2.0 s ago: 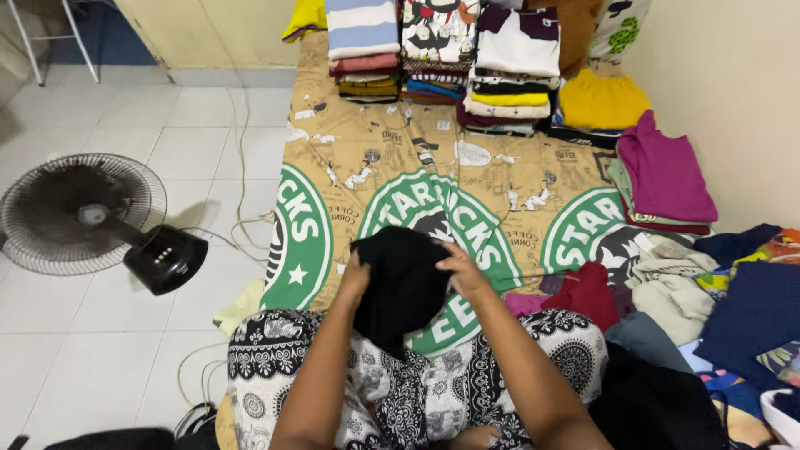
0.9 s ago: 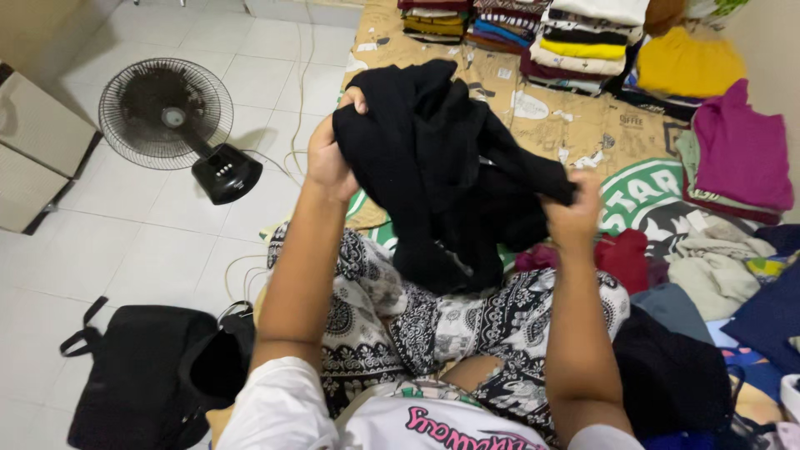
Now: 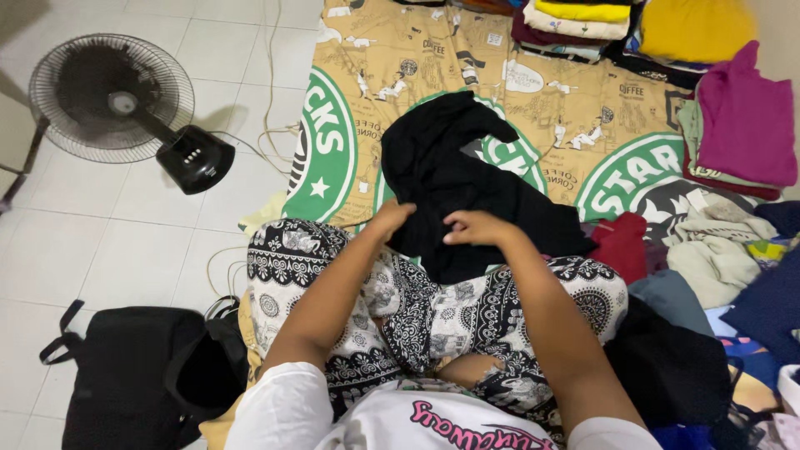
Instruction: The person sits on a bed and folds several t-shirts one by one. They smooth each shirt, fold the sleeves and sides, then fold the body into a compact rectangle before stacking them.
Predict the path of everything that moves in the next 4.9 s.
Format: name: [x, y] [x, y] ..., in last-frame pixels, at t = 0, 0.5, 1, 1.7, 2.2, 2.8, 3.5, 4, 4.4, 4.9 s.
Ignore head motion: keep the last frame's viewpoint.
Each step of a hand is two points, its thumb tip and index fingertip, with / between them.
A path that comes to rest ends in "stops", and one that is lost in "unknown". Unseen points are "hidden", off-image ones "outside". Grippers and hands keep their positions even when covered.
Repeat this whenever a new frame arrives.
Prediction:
black shirt: [456, 181] [446, 172] [448, 185] [449, 173] [448, 168] [448, 168] [435, 176] [429, 186] [445, 170] [419, 213]
left hand: [417, 203]/[410, 195] [382, 160]/[406, 157] [317, 144]/[332, 124] [312, 140]/[337, 130] [360, 186]/[336, 164] [404, 172]/[403, 162] [380, 174]/[387, 160] [363, 162]/[388, 159] [325, 197]/[322, 162] [313, 171]/[316, 158]
right hand: [449, 238]/[450, 219] [457, 206]/[453, 186] [569, 151]/[546, 148] [451, 223]/[459, 210] [439, 207]/[436, 199] [439, 206]/[456, 166] [508, 176]/[495, 163] [424, 226]/[433, 193] [577, 160]/[553, 137] [493, 262]/[491, 240]

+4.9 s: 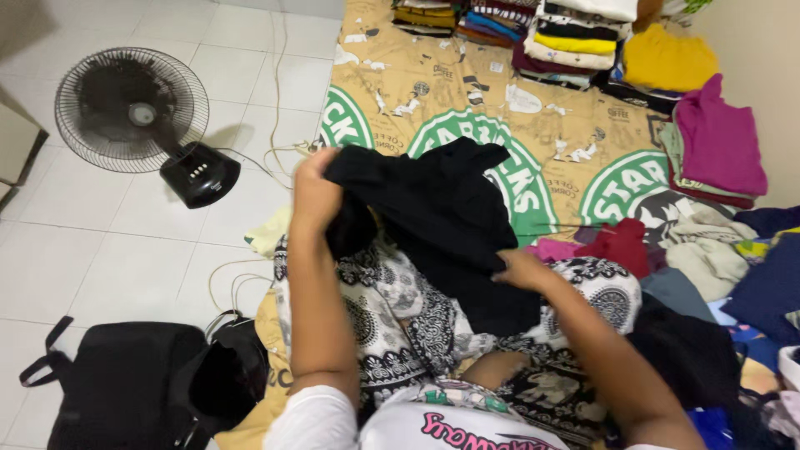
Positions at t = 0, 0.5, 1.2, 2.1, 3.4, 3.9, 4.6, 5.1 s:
black shirt: [438, 219] [568, 186] [424, 172] [435, 187] [490, 31] [464, 189] [479, 172] [480, 170]
left hand: [351, 171]/[354, 160] [545, 322]/[549, 301] [420, 227]/[437, 226] [376, 217]/[376, 202] [310, 8]/[313, 1] [356, 224]/[342, 211] [372, 155]/[374, 146] [380, 160]/[366, 144]
right hand: [499, 270]/[496, 249] outside [440, 192]/[438, 200] [505, 202]/[470, 193] [720, 17]/outside [585, 225]/[572, 212] [581, 195]/[574, 188] [577, 199]/[587, 213]

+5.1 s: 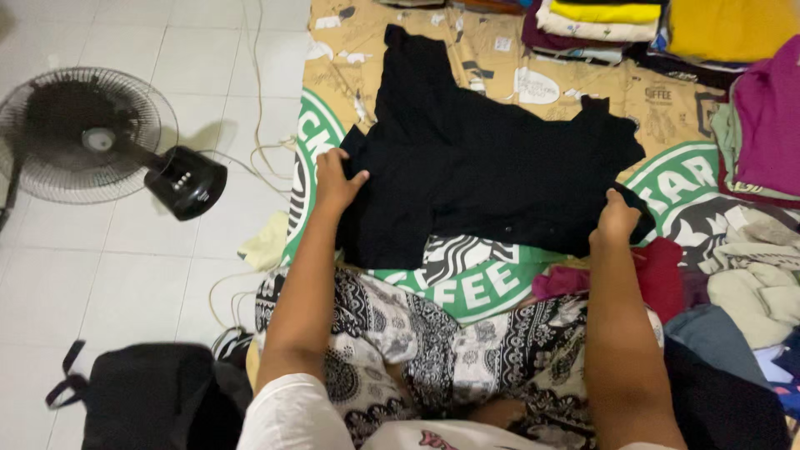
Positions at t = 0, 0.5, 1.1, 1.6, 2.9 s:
black shirt: [488, 169] [475, 170] [484, 170] [486, 164] [474, 180]
left hand: [365, 172]/[346, 157] [385, 233]/[387, 230] [391, 158]/[392, 142] [384, 222]/[399, 186] [390, 202]/[384, 188]
right hand: [611, 191]/[624, 203] [648, 195]/[655, 191] [636, 203]/[645, 195] [559, 245]/[555, 199] [554, 184]/[552, 172]

